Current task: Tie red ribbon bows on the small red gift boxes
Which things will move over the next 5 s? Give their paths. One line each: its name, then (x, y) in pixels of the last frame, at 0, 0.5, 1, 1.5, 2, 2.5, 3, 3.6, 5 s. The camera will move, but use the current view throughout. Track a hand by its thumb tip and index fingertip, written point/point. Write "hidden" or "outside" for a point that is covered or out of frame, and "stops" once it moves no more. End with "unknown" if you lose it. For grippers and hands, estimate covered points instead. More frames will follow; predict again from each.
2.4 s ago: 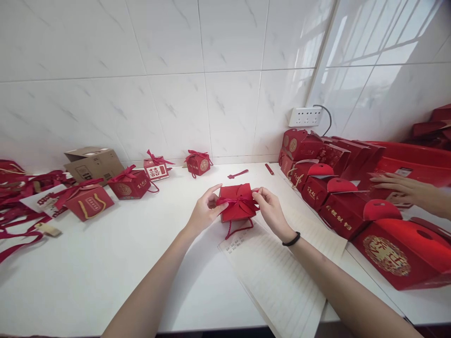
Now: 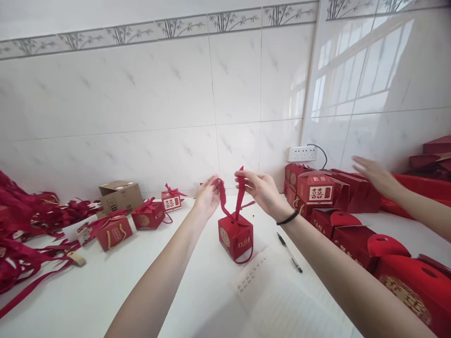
small red gift box: (235, 237) (226, 256) (222, 268) (200, 301) (196, 308) (200, 301) (189, 316) (188, 324) (192, 323)
red satin ribbon: (234, 212) (225, 230) (226, 246) (204, 270) (198, 279) (201, 281) (195, 288) (191, 276) (189, 282)
left hand: (219, 178)/(216, 177) (203, 178)/(202, 182) (217, 253)/(208, 247) (192, 275)/(182, 290) (183, 295)/(179, 312) (183, 294)/(174, 313) (184, 286)/(171, 302) (183, 290)/(178, 293) (188, 269)/(189, 273)
right hand: (243, 171)/(238, 177) (266, 176)/(271, 187) (231, 249)/(236, 242) (215, 250)/(225, 266) (216, 269)/(222, 284) (224, 278)/(237, 286) (214, 273)/(217, 283) (194, 274)/(188, 277) (191, 284)/(202, 274)

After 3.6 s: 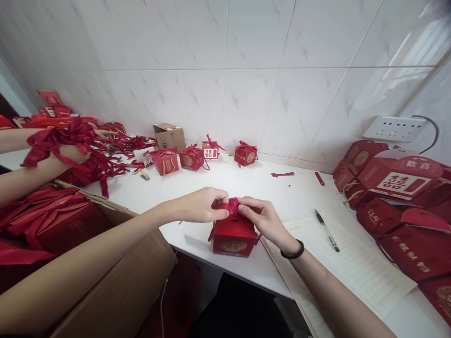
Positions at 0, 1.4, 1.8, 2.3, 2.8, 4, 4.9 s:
red satin ribbon: (233, 207) (228, 210) (232, 208) (234, 211) (234, 209) (230, 216) (233, 216)
left hand: (227, 214)/(221, 214) (227, 202)/(228, 205) (230, 209)/(233, 210) (233, 208)/(232, 203) (236, 206)/(235, 204) (216, 215)/(214, 220) (224, 213)/(216, 217)
right hand: (238, 205)/(230, 207) (232, 212)/(241, 209) (237, 209)/(240, 208) (236, 208)/(236, 208) (241, 208)/(239, 208) (250, 215)/(238, 220) (251, 190)/(249, 194)

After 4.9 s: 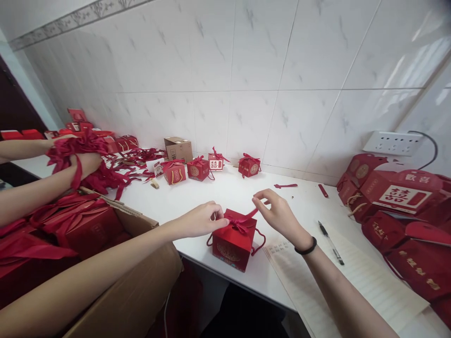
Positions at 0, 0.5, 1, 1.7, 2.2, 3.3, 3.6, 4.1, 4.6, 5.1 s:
small red gift box: (234, 241) (234, 244) (234, 243) (237, 248) (237, 249) stops
left hand: (229, 220)/(221, 224) (231, 227)/(222, 227) (230, 228)/(234, 219) (231, 234)/(242, 225) (233, 237)/(242, 223) (235, 239)/(242, 226) (235, 239)/(242, 223) stops
right hand: (254, 199)/(253, 203) (233, 219)/(234, 223) (250, 208)/(258, 219) (245, 211)/(250, 214) (250, 236)/(254, 241) (259, 244)/(262, 246) (255, 243)/(257, 244) (256, 244)/(253, 241) (256, 243)/(258, 246) (253, 240)/(253, 244)

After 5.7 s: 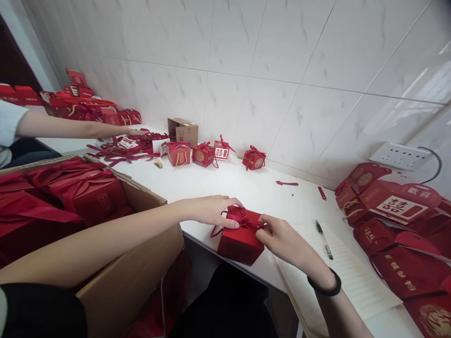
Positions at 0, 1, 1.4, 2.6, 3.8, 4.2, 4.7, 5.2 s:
right hand: (261, 231)/(262, 236) (254, 233)/(263, 241) (252, 225)/(262, 241) (253, 220)/(265, 234) (255, 220)/(259, 224) (255, 221)/(262, 233) (255, 221)/(261, 237) (255, 221)/(257, 223)

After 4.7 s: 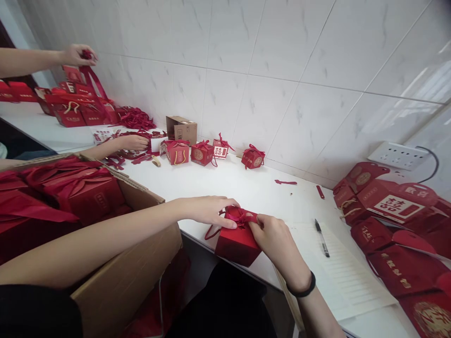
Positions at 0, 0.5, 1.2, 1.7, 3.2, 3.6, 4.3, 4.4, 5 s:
red satin ribbon: (241, 218) (241, 217) (240, 218) (241, 219) (242, 219) (243, 221) (242, 224) (242, 224) (250, 222)
left hand: (238, 227)/(240, 212) (236, 227)/(239, 210) (237, 227)/(240, 210) (236, 227)/(240, 211) (237, 214)/(221, 215) (234, 221)/(218, 223) (225, 225)/(213, 221) (224, 224)/(214, 222) (246, 220)/(243, 222)
right hand: (253, 220)/(259, 236) (253, 220)/(255, 222) (253, 220)/(249, 218) (257, 219)/(255, 218) (252, 216)/(256, 233) (255, 221)/(260, 237) (264, 225)/(273, 243) (265, 227)/(273, 245) (260, 212)/(255, 214)

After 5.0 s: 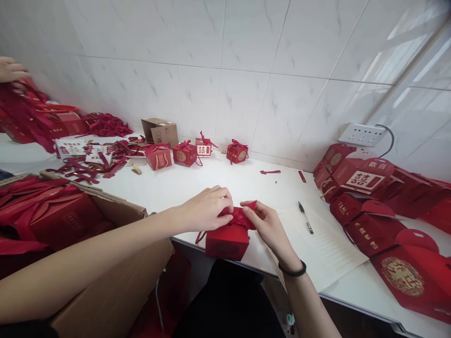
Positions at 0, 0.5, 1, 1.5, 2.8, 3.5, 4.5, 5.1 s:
small red gift box: (228, 236) (225, 230) (230, 227) stops
red satin ribbon: (236, 217) (230, 216) (234, 217) (233, 219) (230, 220) (229, 219) (223, 214) (229, 215)
left hand: (232, 216)/(230, 217) (228, 212)/(223, 213) (233, 214)/(227, 213) (232, 216)/(228, 217) (230, 216)/(227, 217) (230, 216)/(225, 218) (217, 204)/(211, 215) (214, 209)/(210, 221)
right hand: (243, 206)/(240, 208) (242, 213)/(244, 222) (229, 231)/(229, 244) (224, 238)/(220, 254) (222, 248)/(223, 268) (250, 233)/(250, 259) (239, 205)/(243, 219) (252, 205)/(252, 221)

